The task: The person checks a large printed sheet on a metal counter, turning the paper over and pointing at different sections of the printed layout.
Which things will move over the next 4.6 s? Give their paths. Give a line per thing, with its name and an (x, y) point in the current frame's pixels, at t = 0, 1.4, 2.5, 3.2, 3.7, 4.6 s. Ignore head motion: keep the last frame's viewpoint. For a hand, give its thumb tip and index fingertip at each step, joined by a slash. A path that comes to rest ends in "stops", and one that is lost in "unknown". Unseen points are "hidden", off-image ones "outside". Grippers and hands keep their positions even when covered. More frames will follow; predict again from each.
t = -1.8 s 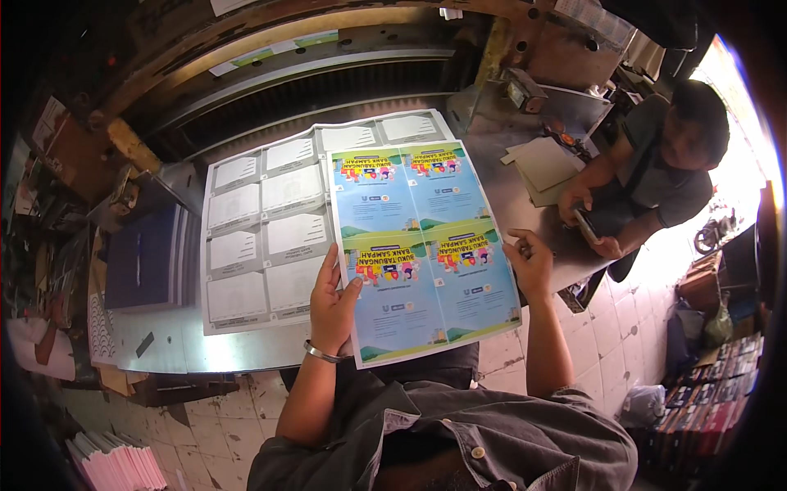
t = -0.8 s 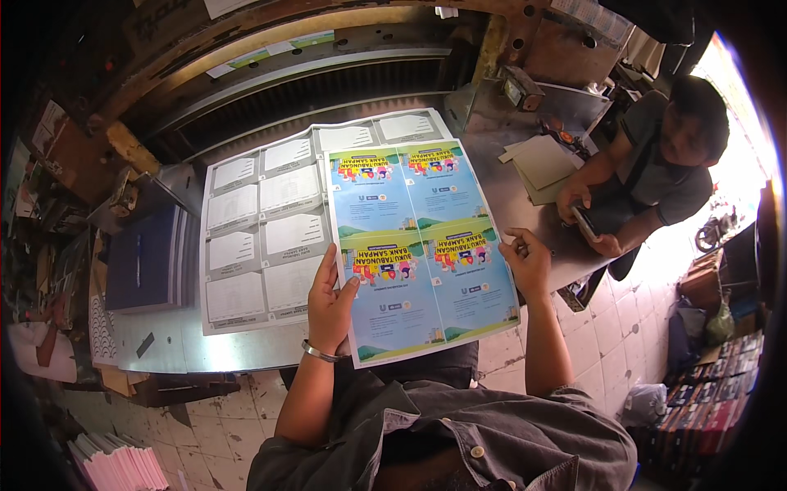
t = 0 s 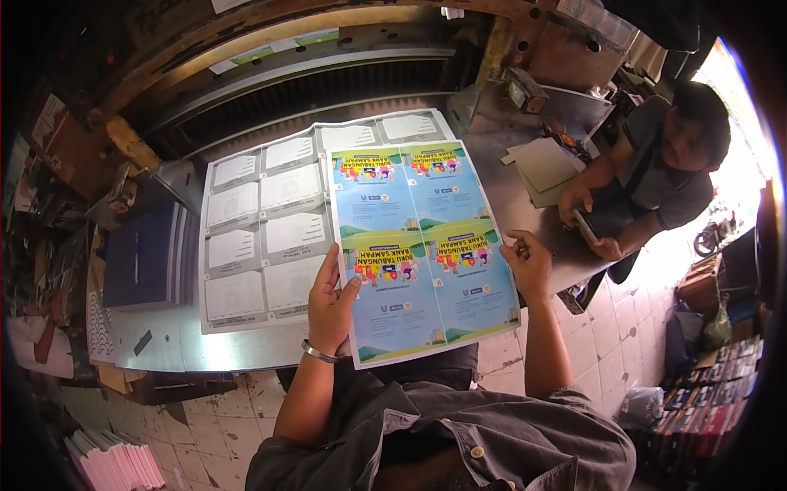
left hand: (357, 278)/(337, 244) (355, 278)/(324, 243) (356, 282)/(327, 244) (351, 282)/(315, 242) (347, 283)/(316, 242) (315, 285)/(264, 258)

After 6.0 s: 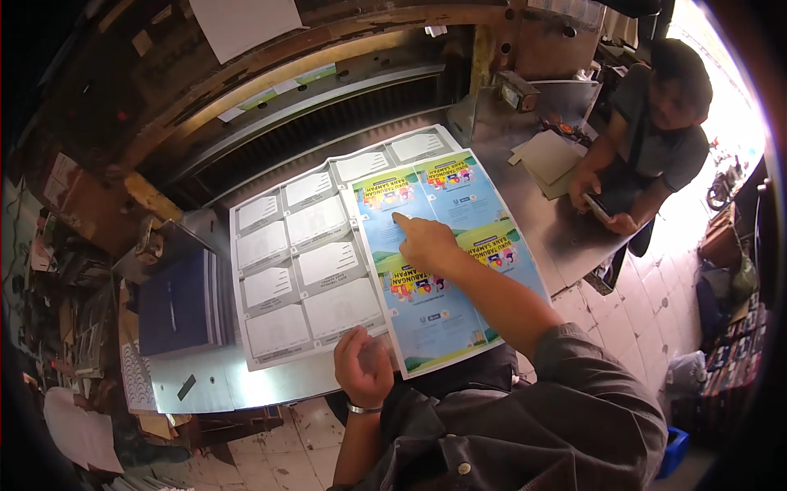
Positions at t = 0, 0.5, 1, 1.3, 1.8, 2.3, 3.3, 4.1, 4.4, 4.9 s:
colorful printed cover sheet: (440, 243) (440, 243) (440, 243) (440, 243) (440, 243) (440, 243) (440, 243) (448, 241) (451, 234) (432, 212)
left hand: (376, 345)/(358, 327) (377, 346)/(362, 329) (378, 347)/(361, 328) (376, 345)/(361, 326) (378, 345)/(361, 326) (379, 343)/(363, 324) (378, 334)/(361, 317) (393, 334)/(376, 312) (401, 340)/(379, 315) (388, 313)/(366, 286)
right hand: (408, 240)/(400, 213) (405, 243)/(397, 213) (405, 241)/(395, 211) (406, 242)/(395, 211) (406, 240)/(399, 209) (408, 240)/(397, 213) (409, 241)/(396, 199) (548, 304)/(560, 260) (551, 295)/(553, 254) (538, 262)/(534, 236)

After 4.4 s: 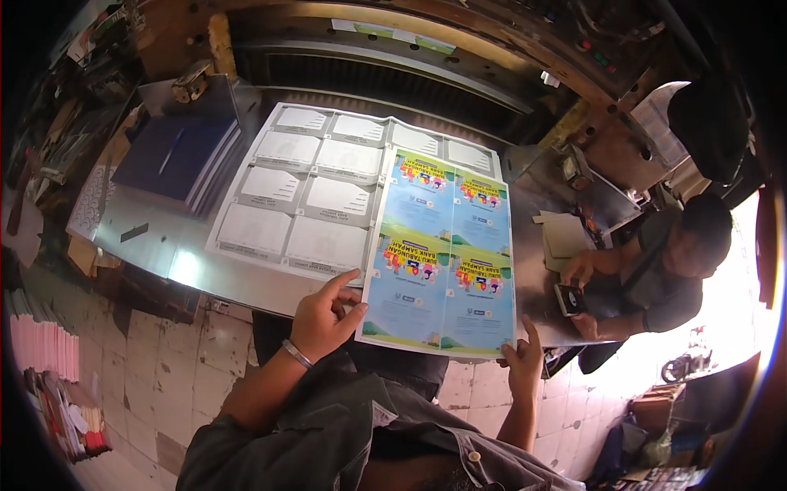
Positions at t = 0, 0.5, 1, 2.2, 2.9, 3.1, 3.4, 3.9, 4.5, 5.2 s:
colorful printed cover sheet: (450, 245) (448, 217) (450, 203) (455, 202) (453, 203) (455, 205) (451, 206) (442, 211) (440, 205) (449, 207)
left hand: (363, 304)/(357, 270) (368, 272)/(364, 237) (322, 272)/(308, 242) (343, 288)/(334, 247) (371, 293)/(360, 244) (371, 293)/(363, 248) unknown
right hand: (504, 347)/(525, 315) (511, 312)/(520, 289) (508, 286)/(514, 268) (515, 282)/(524, 267) stops

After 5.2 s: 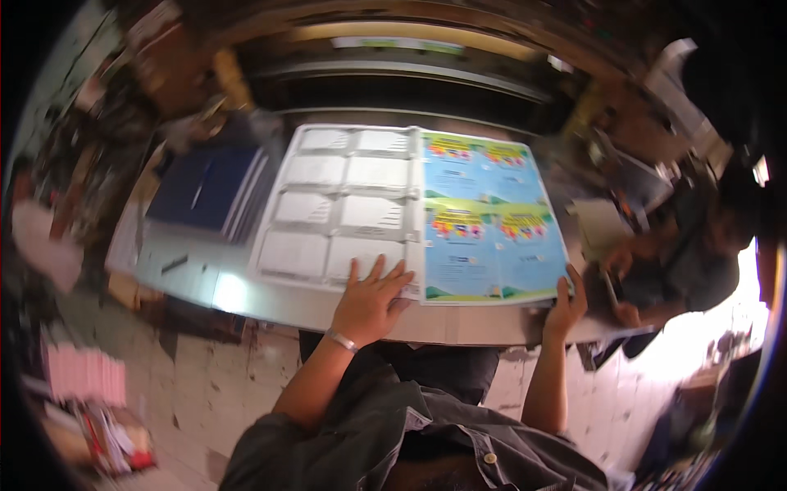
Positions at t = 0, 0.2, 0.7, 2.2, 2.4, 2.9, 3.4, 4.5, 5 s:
left hand: (406, 299)/(408, 271) (411, 296)/(412, 265) (410, 301)/(413, 270) (239, 241)/(185, 227) (235, 236)/(186, 222) (229, 221)/(186, 207) (229, 218)/(185, 205) (227, 218)/(187, 210) (226, 218)/(187, 211)

